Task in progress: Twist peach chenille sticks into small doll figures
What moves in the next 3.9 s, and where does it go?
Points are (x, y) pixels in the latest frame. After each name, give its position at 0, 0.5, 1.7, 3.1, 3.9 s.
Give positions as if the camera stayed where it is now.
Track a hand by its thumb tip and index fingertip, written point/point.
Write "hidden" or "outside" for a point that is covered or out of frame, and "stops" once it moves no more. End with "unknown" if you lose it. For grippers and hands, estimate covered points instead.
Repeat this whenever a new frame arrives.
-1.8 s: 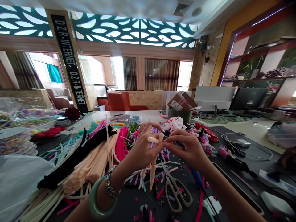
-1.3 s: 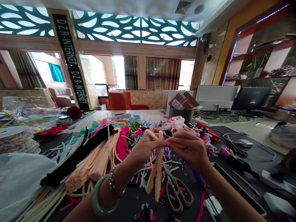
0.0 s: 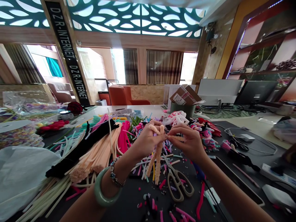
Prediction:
peach chenille doll figure: (158, 143) (159, 144) (133, 127) (164, 148) (130, 187)
peach chenille stick: hidden hidden hidden (176, 143) (181, 180)
left hand: (168, 134)/(166, 138) (172, 136)/(168, 134) (143, 114)/(138, 114) (175, 145)/(173, 149) (137, 174)/(140, 180)
right hand: (168, 137)/(168, 137) (169, 138)/(168, 138) (166, 152)/(167, 146) (179, 143)/(179, 144) (207, 174)/(207, 176)

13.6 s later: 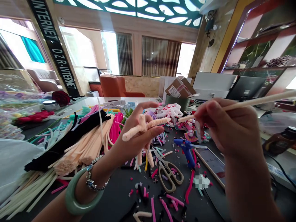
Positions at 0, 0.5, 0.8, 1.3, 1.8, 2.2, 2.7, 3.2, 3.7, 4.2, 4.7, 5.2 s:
peach chenille doll figure: (145, 128) (142, 127) (140, 121) (141, 118) (142, 119) (144, 123) (145, 125) (140, 124) (148, 135) (149, 132) (150, 127) (151, 131)
peach chenille stick: (238, 105) (224, 112) (215, 126) (175, 142) (166, 141) (164, 152) (162, 154) (160, 147) (161, 146) (161, 145) (161, 144) (157, 145)
left hand: (165, 128)/(161, 110) (143, 110)/(152, 113) (148, 123)/(148, 111) (150, 115)/(147, 115) (152, 119)/(148, 122) (152, 119)/(152, 122) (151, 118)/(153, 124) (145, 118)/(147, 122) (151, 131)/(153, 132) (153, 130)/(155, 131) (153, 123)/(155, 128) (154, 124)/(150, 136)
right hand: (205, 104)/(198, 117) (204, 110)/(200, 104) (189, 121)/(186, 118) (184, 139)/(162, 127) (162, 139)/(153, 138) (155, 142)/(149, 143) (152, 143)/(147, 147) (160, 128)/(172, 121) (155, 131)/(159, 122) (154, 134)/(152, 128) (157, 130)/(156, 126) (159, 132)/(157, 129)

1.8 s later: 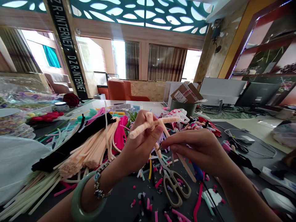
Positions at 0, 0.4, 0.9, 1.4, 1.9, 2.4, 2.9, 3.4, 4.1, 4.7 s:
peach chenille doll figure: (150, 125) (152, 130) (153, 131) (148, 130) (157, 143) (157, 140) (158, 134) (160, 138) (163, 135) (164, 139)
peach chenille stick: (177, 151) (173, 163) (172, 165) (170, 157) (170, 156) (171, 155) (171, 154) (166, 155) (168, 161) (165, 168)
left hand: (161, 125)/(157, 129) (161, 125)/(161, 129) (160, 125)/(161, 131) (154, 124)/(155, 128) (160, 139)/(163, 141) (162, 138)/(164, 139) (162, 130)/(164, 136) (163, 131)/(159, 144) (167, 130)/(170, 134) (170, 135)/(171, 133)
right hand: (171, 148)/(162, 147) (164, 150)/(156, 151) (161, 152)/(154, 155) (170, 135)/(182, 128) (164, 139)/(168, 129) (163, 142)/(161, 136) (166, 138)/(165, 134) (168, 140)/(167, 137) (171, 136)/(171, 133) (171, 144)/(170, 134)

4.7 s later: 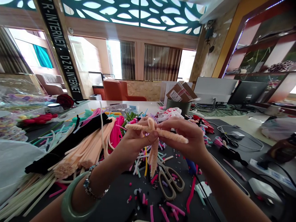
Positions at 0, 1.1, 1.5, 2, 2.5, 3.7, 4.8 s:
peach chenille doll figure: (154, 135) (151, 132) (150, 130) (152, 131) (152, 129) (152, 140) (142, 133)
peach chenille stick: (154, 160) hidden hidden hidden hidden (153, 163) (157, 107)
left hand: (159, 131)/(160, 129) (157, 127)/(157, 129) (155, 128)/(155, 128) (157, 129)/(156, 129) (158, 127)/(148, 115) (154, 127)/(154, 128) unknown
right hand: (161, 139)/(159, 129) (156, 132)/(157, 129) (156, 131)/(158, 130) (158, 132)/(159, 130) (158, 129)/(159, 130) (157, 128)/(158, 127) (159, 140)/(153, 136)

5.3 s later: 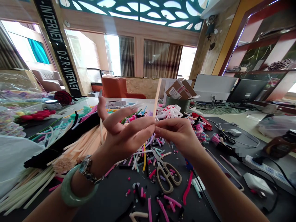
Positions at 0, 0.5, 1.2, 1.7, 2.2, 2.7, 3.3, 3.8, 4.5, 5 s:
peach chenille stick: (157, 99) (158, 100) (158, 107) (159, 106) (170, 98) (162, 96) hidden hidden (146, 162) (142, 155)
right hand: (154, 131)/(150, 129) (157, 126)/(153, 125) (157, 127)/(155, 130) (156, 129)/(153, 125) (154, 131)/(154, 125) (154, 127)/(153, 123) (157, 128)/(154, 118) (170, 108)/(162, 124) (157, 131)/(160, 138) (159, 130)/(168, 138)

